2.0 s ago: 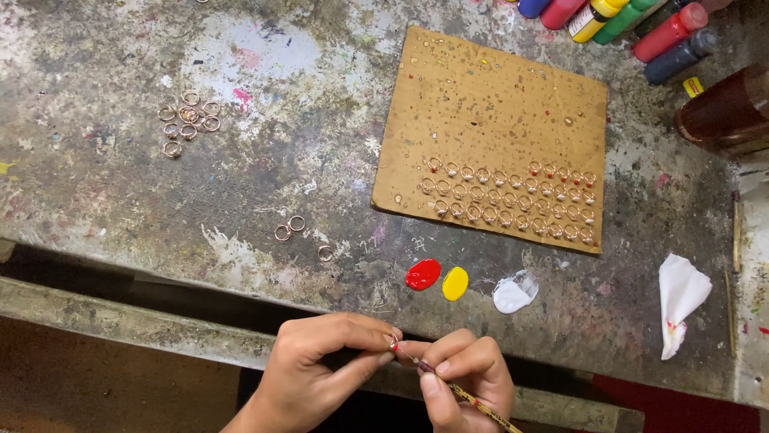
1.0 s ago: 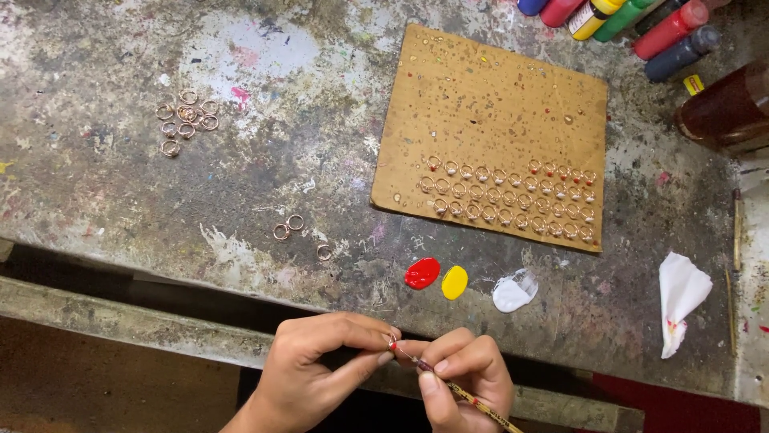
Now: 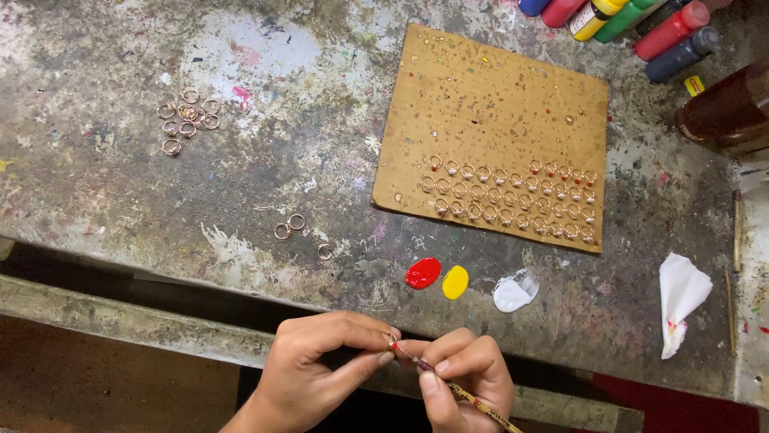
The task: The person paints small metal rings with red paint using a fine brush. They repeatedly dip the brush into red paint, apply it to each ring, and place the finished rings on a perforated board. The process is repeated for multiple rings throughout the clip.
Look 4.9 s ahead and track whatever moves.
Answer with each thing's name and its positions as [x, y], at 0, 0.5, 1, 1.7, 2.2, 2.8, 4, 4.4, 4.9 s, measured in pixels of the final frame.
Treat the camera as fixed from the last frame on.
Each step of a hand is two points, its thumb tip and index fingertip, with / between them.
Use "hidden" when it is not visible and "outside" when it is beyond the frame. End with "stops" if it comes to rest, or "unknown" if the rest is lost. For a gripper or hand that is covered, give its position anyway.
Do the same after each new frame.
fine paintbrush with wooden handle: [464, 395] [504, 406] [586, 424] [579, 421] [574, 415] [566, 407] [472, 345] [473, 345] [529, 378]
small rose-gold metal ring: [393, 343] [398, 357] hidden hidden [518, 162] stops
small rose-gold metal ring: [326, 250] [326, 250] [326, 250] [326, 250] [326, 250] [326, 250] hidden [342, 334] [384, 347]
left hand: [391, 355]/[389, 350] [396, 372]/[397, 367] [542, 182]/[544, 183] [526, 162]/[523, 165] [523, 161]/[524, 164] [425, 175]/[438, 156] [307, 259]/[318, 237] [335, 356]/[331, 345] [379, 362]/[374, 359]
right hand: [426, 373]/[443, 375] [486, 397]/[503, 400] [552, 399]/[569, 407] [551, 410]/[573, 410] [546, 402]/[571, 406] [537, 395]/[557, 396] [455, 326]/[454, 331] [454, 327]/[451, 331] [508, 366]/[518, 361]

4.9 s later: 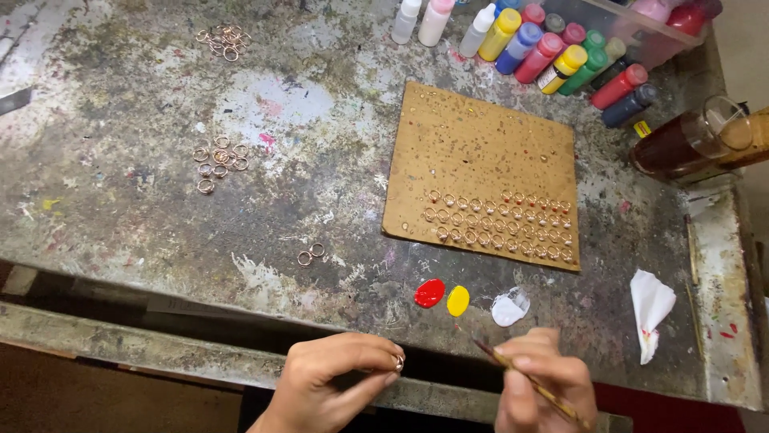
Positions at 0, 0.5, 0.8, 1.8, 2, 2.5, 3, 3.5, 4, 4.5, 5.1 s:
fine paintbrush with wooden handle: [529, 381] [473, 404] [469, 407] [469, 402] stops
left hand: [398, 373]/[394, 371] [405, 366]/[405, 364] stops
right hand: [510, 372]/[518, 366] [442, 388]/[452, 384] [437, 392]/[450, 390] [434, 387]/[445, 386] stops

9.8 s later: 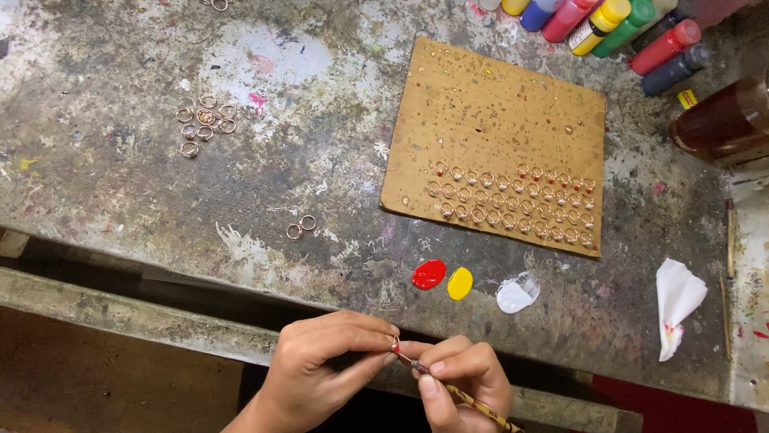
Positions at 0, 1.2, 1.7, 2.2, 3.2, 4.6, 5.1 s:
fine paintbrush with wooden handle: [459, 392] [459, 391] [459, 390] [467, 398] [570, 432] [552, 415] [543, 402]
small rose-gold metal ring: [394, 344] [393, 343] [393, 343] [393, 344] [515, 169] stops
left hand: [396, 354]/[393, 350] [396, 353]/[391, 351] [395, 354]/[390, 351] [396, 356]/[390, 352] [507, 163]/[502, 170] [509, 160]/[509, 157] [640, 229]/[577, 226]
right hand: [427, 376]/[438, 374] [427, 376]/[438, 374] [427, 373]/[439, 374] [444, 384]/[453, 383] [528, 418]/[547, 419] [526, 410]/[544, 405] [538, 411]/[549, 402]

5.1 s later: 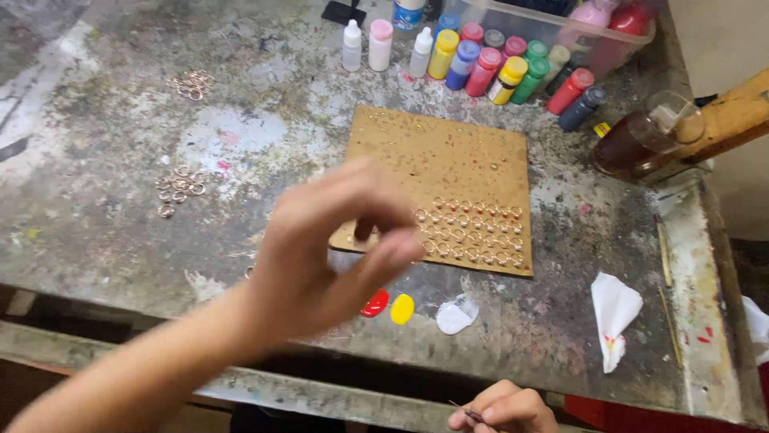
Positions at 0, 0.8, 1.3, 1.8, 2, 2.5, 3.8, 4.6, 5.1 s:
fine paintbrush with wooden handle: [483, 420] [493, 416] [475, 411] [436, 360] [426, 354] [410, 355] [449, 353] [416, 412] [414, 409]
small rose-gold metal ring: hidden hidden [252, 275] [309, 372] [324, 372] [329, 369] [333, 367] [348, 370] [348, 370]
left hand: [416, 243]/[407, 246] [258, 299]/[248, 267] [248, 279]/[244, 275] [315, 377]/[307, 375] [331, 380]/[322, 378] [332, 375]/[326, 375] [331, 377]/[329, 375] [345, 378]/[345, 375] [346, 377]/[345, 373]
right hand: [479, 429]/[488, 419] [468, 408]/[473, 406] [488, 427]/[467, 401] [422, 343]/[420, 345] [414, 339]/[411, 344] [393, 339]/[392, 347] [438, 348]/[445, 344] [386, 397]/[397, 397] [382, 396]/[393, 396]

